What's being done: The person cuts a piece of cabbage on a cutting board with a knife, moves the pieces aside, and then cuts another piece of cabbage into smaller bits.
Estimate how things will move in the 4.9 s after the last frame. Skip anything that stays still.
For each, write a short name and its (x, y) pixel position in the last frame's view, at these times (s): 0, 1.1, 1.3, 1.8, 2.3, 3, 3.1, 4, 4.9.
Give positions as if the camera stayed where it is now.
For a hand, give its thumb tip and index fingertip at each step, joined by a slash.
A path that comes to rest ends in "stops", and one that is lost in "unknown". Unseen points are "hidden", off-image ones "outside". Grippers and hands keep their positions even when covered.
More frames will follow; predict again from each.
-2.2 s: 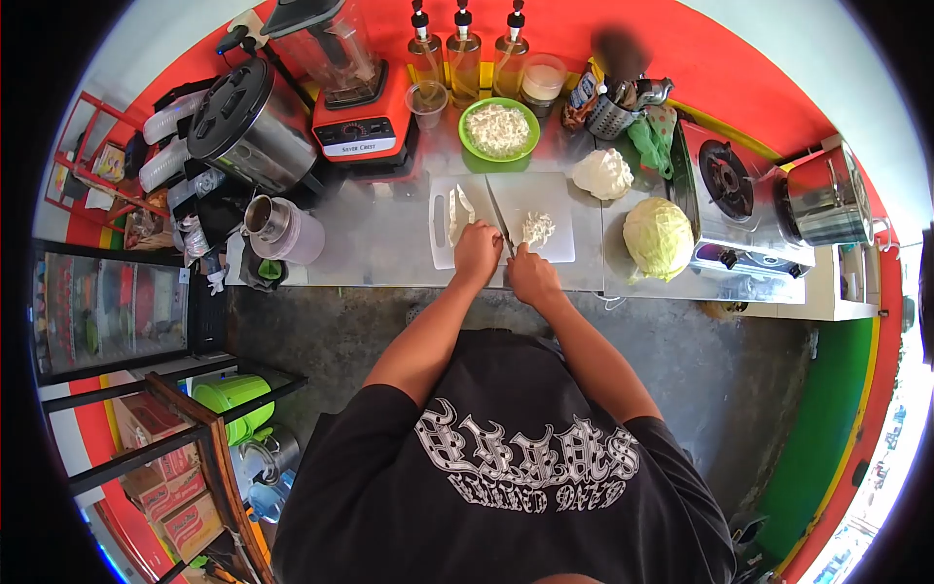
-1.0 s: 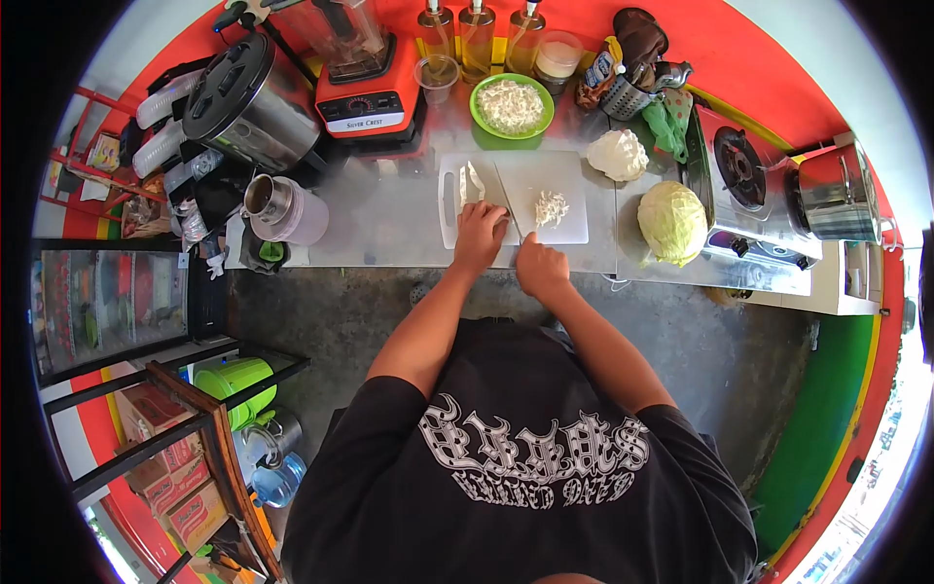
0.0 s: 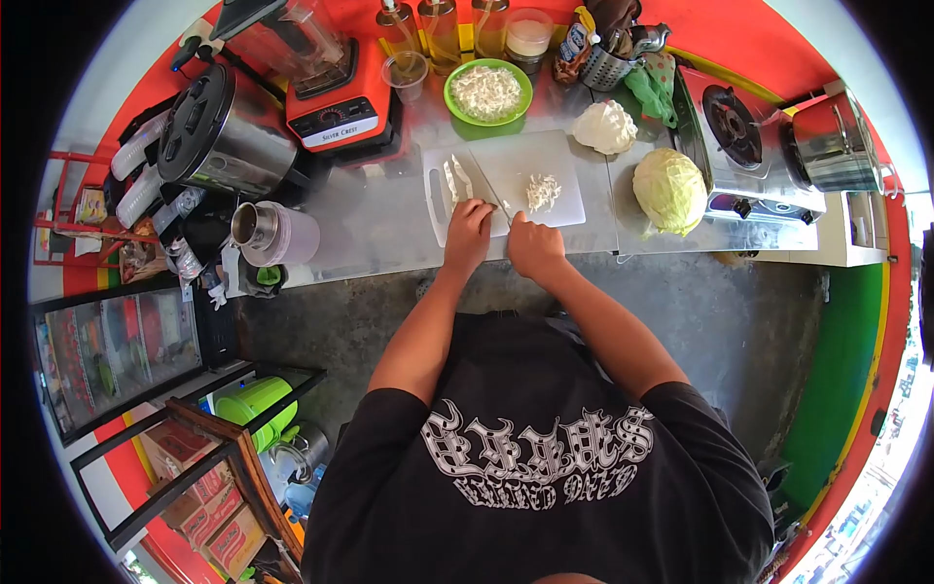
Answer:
kitchen knife: (496, 199) (490, 196) (488, 193) (488, 193) (486, 192) (485, 194) (485, 193) (482, 192) (479, 189)
right hand: (522, 236)/(526, 228) (514, 235)/(517, 228) (512, 236)/(516, 226) (508, 236)/(514, 228) (512, 239)/(515, 230) (507, 234)/(511, 224) (508, 237)/(512, 227) (502, 235)/(509, 221) (501, 231)/(508, 218)

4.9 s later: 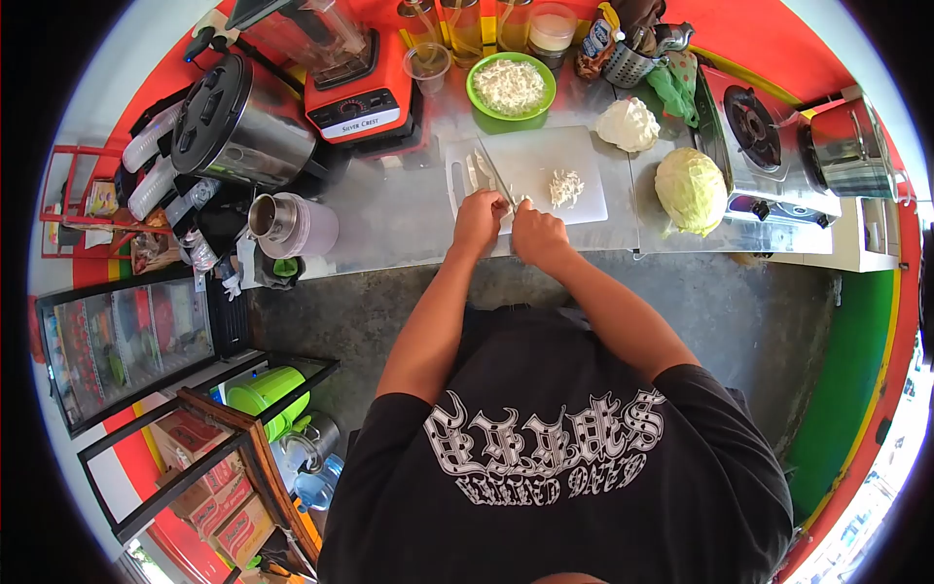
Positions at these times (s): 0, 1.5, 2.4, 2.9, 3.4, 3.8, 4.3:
kitchen knife: (502, 184) (501, 190) (526, 189) stops
pale cabbage strip: (508, 209) (505, 209) (526, 199) (524, 202) stops
left hand: (504, 206)/(504, 201) (504, 206)/(500, 203) (519, 198)/(520, 195) stops
right hand: (524, 227)/(530, 214) (524, 235)/(530, 225) (540, 229)/(553, 225) stops

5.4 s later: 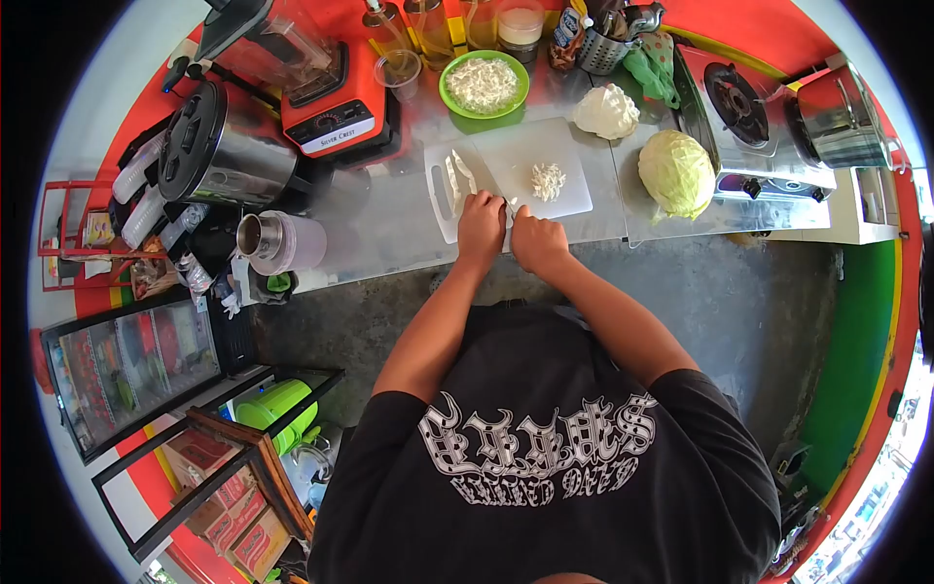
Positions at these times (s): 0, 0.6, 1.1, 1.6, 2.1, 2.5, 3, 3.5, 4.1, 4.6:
pale cabbage strip: (506, 207) (501, 207) (499, 207) (498, 211) (495, 212) stops

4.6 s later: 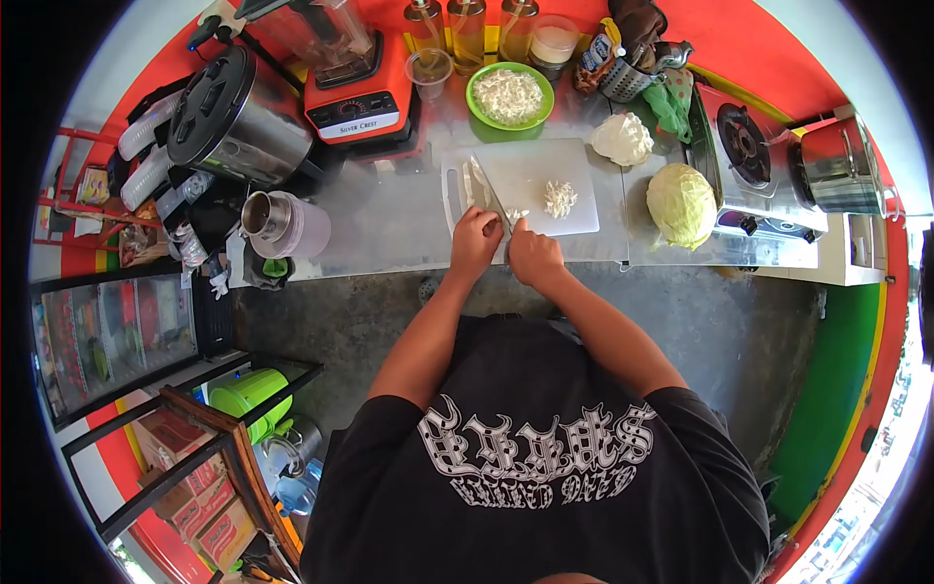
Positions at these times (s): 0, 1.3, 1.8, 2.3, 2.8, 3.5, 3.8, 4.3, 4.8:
kitchen knife: (495, 200) (493, 195) (540, 193) (524, 201) (522, 194) (551, 204) (557, 196) (550, 202) (549, 209)
long pale cabbage strip: (468, 184) (468, 184) (468, 184) (468, 184) (468, 184) (462, 187) (494, 188) (523, 219) (544, 212)
left hand: (500, 222)/(499, 218) (497, 221)/(496, 217) (511, 217)/(510, 216) (518, 211)/(518, 209) (508, 212)/(512, 208) (455, 203)/(452, 189) (495, 190)/(498, 177) (500, 224)/(514, 209) (537, 213)/(543, 208)
right hand: (521, 245)/(527, 233) (511, 244)/(522, 236) (542, 238)/(559, 233) (532, 245)/(547, 241) (535, 236)/(550, 233) (563, 245)/(576, 239) (569, 240)/(582, 234) (565, 242)/(578, 236) (563, 247)/(578, 240)

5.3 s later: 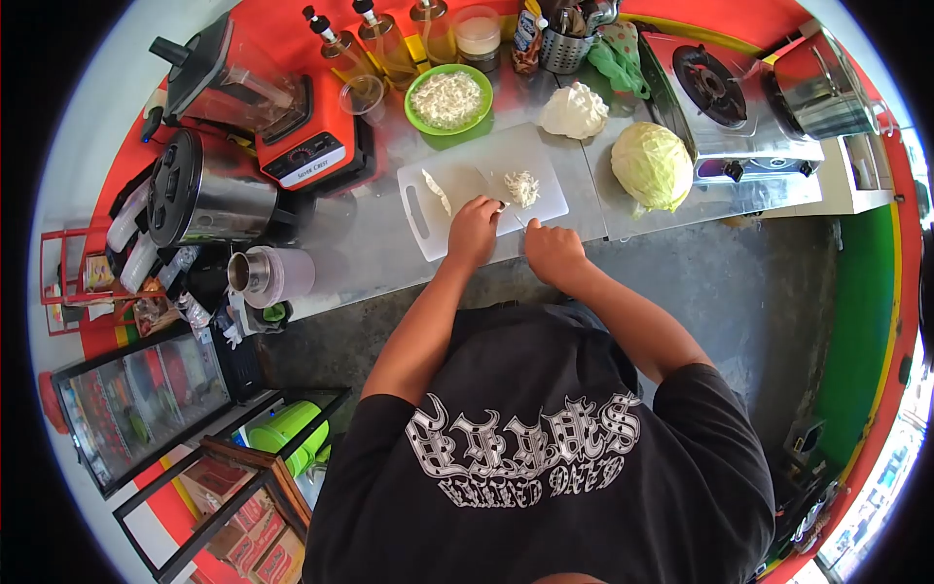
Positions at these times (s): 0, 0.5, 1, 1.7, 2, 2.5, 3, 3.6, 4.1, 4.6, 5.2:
kitchen knife: (509, 209) (506, 206) (501, 205) (496, 204) stops
right hand: (540, 247)/(542, 234) (531, 234)/(536, 228) (529, 233)/(532, 224) (526, 238)/(528, 226) (525, 237)/(527, 224) (519, 231)/(524, 224) (516, 230)/(521, 222) (516, 233)/(523, 224) stops

